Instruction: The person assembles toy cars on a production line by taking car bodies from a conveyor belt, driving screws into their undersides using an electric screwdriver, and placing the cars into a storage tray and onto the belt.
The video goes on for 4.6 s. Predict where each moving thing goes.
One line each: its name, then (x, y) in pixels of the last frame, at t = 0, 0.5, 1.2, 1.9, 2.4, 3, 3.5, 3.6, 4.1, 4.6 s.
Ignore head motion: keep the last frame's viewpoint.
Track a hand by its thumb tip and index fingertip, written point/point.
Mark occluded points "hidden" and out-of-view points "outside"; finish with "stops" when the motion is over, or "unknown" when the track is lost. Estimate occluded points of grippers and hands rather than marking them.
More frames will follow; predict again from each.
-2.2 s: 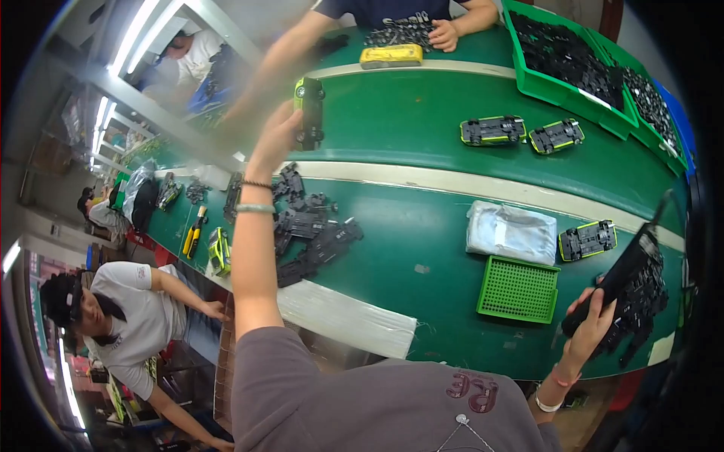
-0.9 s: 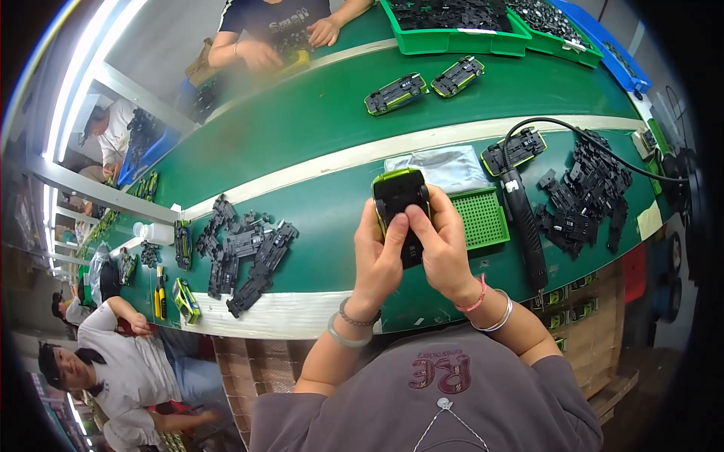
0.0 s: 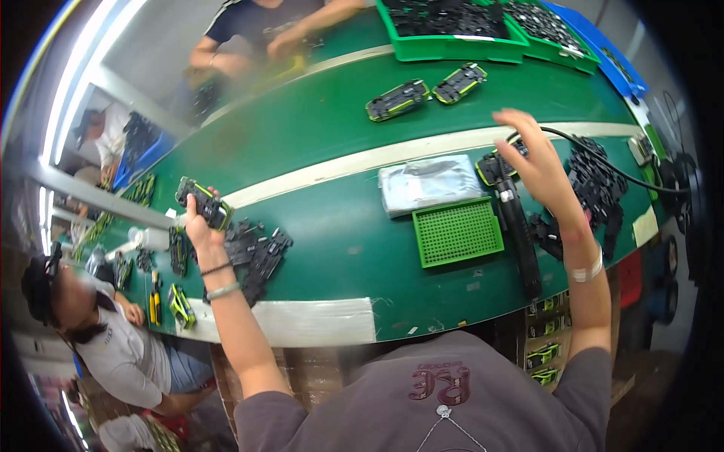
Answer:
lime green toy car: (205, 203) (279, 220) (265, 150) (348, 92) (232, 144) (249, 421) hidden hidden hidden hidden
lime green toy car: (459, 84) (460, 91) (462, 175) (572, 234) (592, 242) (528, 175) (557, 224) (528, 222) (450, 177) (421, 184)
left hand: (187, 195)/(200, 186) (273, 206)/(280, 199) (265, 146)/(261, 128) (349, 73)/(346, 65) (226, 161)/(221, 141) (251, 426)/(241, 428) (268, 338)/(267, 342) (268, 351)/(269, 357) (373, 232)/(365, 220) (403, 160)/(396, 150)
right hand: (501, 143)/(499, 118) (475, 92)/(456, 78) (487, 186)/(462, 150) (573, 256)/(579, 204) (584, 262)/(597, 212) (527, 204)/(519, 157) (546, 251)/(548, 192) (524, 252)/(521, 193) (465, 196)/(459, 161) (436, 201)/(426, 166)

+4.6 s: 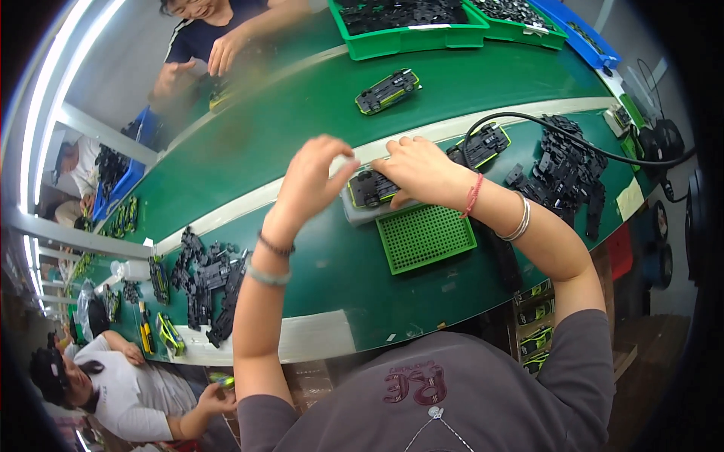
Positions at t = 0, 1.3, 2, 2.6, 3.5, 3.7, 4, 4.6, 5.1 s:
black electric screwdriver: (505, 254) (567, 195) (563, 230) (559, 248) (539, 237) (534, 220) (559, 168) (509, 100) (483, 99)
lime green toy car: (382, 185) (393, 177) (396, 179) (403, 175) (405, 177) (403, 176) (401, 179) stops
lime green toy car: (388, 92) (295, 194) (286, 203) stops
left hand: (358, 165)/(349, 156) (292, 216)/(284, 189) (388, 200)/(393, 173) (385, 203)/(392, 174) (386, 203)/(394, 174) (386, 204)/(396, 173) (388, 205)/(400, 177) stops
right hand: (400, 202)/(385, 166) (553, 224)/(565, 184) (562, 279)/(520, 219) (564, 316)/(502, 222) (529, 297)/(470, 219) (540, 287)/(470, 219) (594, 248)/(500, 138) (539, 164)/(450, 112) (508, 148)/(436, 118)

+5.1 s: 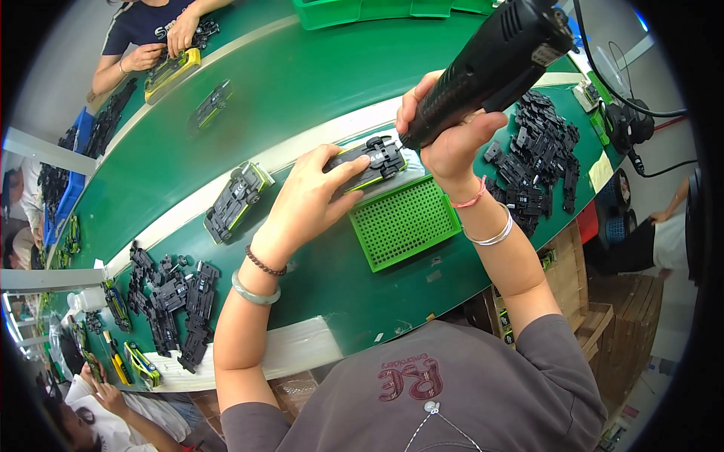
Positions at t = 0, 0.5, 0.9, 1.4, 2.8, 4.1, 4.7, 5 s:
black electric screwdriver: (484, 70) (441, 68) (450, 94) (540, 217) (345, 74) (534, 173) (523, 203) (535, 200)
lime green toy car: (363, 164) (365, 166) (363, 162) (369, 156) (354, 169) (277, 91) (378, 75) (454, 65)
left hand: (355, 196)/(367, 163) (353, 194)/(367, 158) (350, 190)/(361, 159) (350, 189)/(362, 157) (325, 198)/(310, 167) (275, 78)/(265, 43) (408, 46)/(398, 33) (465, 68)/(460, 56)
right hand: (515, 129)/(416, 89) (475, 95)/(391, 96) (514, 113)/(402, 89) (562, 284)/(476, 205) (401, 124)/(298, 122) (546, 218)/(490, 171) (518, 241)/(478, 188) (538, 240)/(487, 185)

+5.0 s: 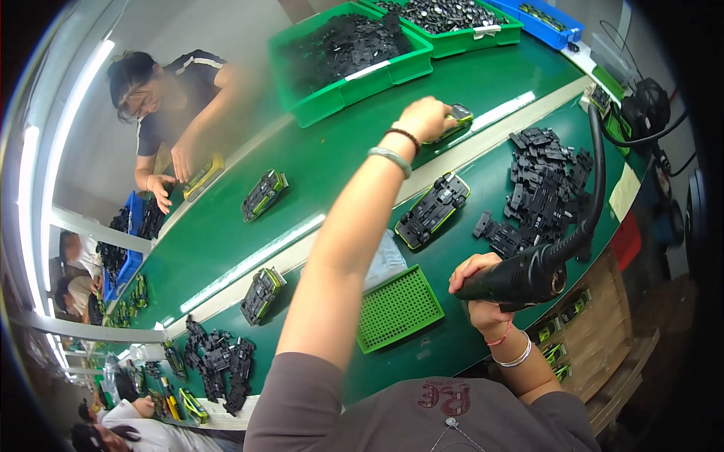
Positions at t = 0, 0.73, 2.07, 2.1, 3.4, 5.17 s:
black electric screwdriver: (511, 279) (504, 242) (529, 248) (529, 249) (531, 239) (516, 260)
lime green toy car: (448, 122) (172, 322) (197, 278) (197, 278) (155, 300) hidden
left hand: (454, 127)/(448, 113) (177, 332)/(161, 316) (195, 295)/(186, 274) (195, 293)/(187, 271) (162, 317)/(150, 309) (255, 241)/(243, 224)
right hand: (503, 326)/(466, 268) (514, 281)/(473, 234) (543, 283)/(494, 241) (544, 283)/(495, 241) (548, 277)/(496, 234) (529, 305)/(483, 254)

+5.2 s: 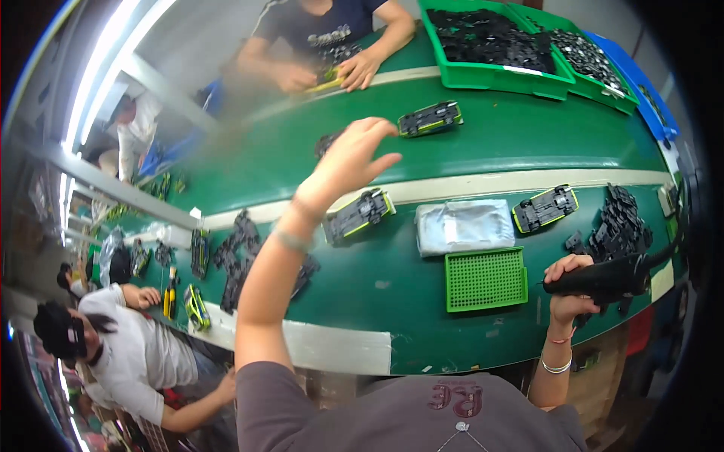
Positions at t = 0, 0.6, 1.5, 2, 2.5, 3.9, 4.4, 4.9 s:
black electric screwdriver: (600, 279) (603, 279) (598, 278) (603, 272) (601, 272) (580, 295) (592, 276) (580, 175)
lime green toy car: (430, 119) (479, 164) (459, 224) (459, 224) (459, 224) (473, 221) stops
lime green toy car: (330, 144) (330, 144) (363, 142) (301, 179) (294, 206) stops
left hand: (387, 159)/(384, 138) (465, 186)/(466, 153) (356, 158)/(355, 134) (300, 202)/(286, 182) (299, 222)/(286, 203) (455, 240)/(465, 217) stops
right hand: (599, 317)/(573, 266) (598, 320)/(568, 264) (598, 313)/(569, 267) (602, 307)/(573, 261) (603, 310)/(571, 259) (571, 350)/(520, 278) (593, 336)/(538, 265) (592, 219)/(529, 175)

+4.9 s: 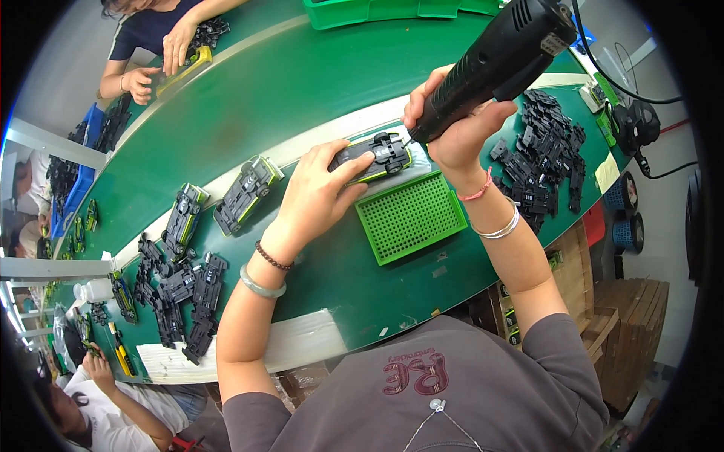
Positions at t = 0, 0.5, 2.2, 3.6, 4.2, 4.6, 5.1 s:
black electric screwdriver: (492, 68) (469, 67) (538, 212) (527, 143) (344, 70) (300, 84) (525, 69)
lime green toy car: (369, 158) (370, 160) hidden (359, 162) (354, 168) (349, 172) (342, 155)
right hand: (524, 113)/(424, 85) (494, 114)/(409, 95) (549, 272)/(463, 208) (596, 232)/(453, 122) (388, 123)/(304, 124) (320, 134)/(286, 142) (554, 150)/(417, 98)

